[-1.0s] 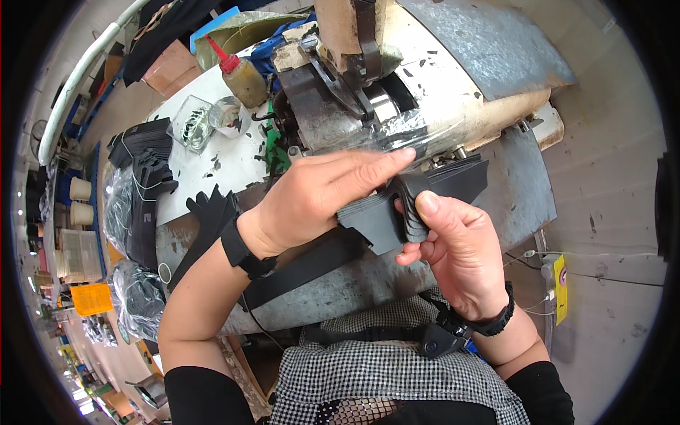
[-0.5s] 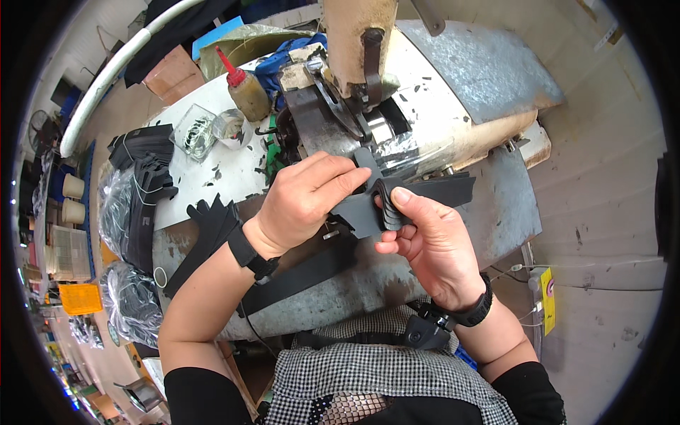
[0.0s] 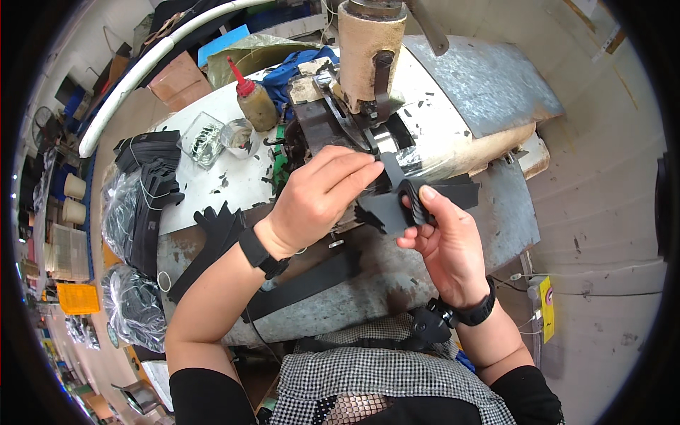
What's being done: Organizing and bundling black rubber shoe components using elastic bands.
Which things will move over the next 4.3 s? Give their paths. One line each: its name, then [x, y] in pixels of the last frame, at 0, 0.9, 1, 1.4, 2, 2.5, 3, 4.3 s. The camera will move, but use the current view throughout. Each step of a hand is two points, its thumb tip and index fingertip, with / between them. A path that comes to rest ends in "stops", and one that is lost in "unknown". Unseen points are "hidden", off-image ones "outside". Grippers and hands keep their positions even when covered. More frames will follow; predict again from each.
stack of black rubber shoe pieces: [414, 202] [410, 196] [408, 206] [393, 210] [406, 218] [389, 201] [402, 221] [387, 204]
left hand: [356, 186]/[380, 167] [353, 181]/[377, 165] [360, 185]/[388, 165] [352, 198]/[371, 177] [366, 203]/[400, 178] [346, 189]/[363, 173] [375, 215]/[406, 176] [351, 194]/[365, 176]
right hand: [426, 189]/[406, 199] [421, 181]/[403, 191] [426, 192]/[407, 202] [397, 196]/[380, 207] [423, 204]/[406, 213] [396, 183]/[378, 192] [417, 209]/[401, 216] [392, 188]/[378, 197]

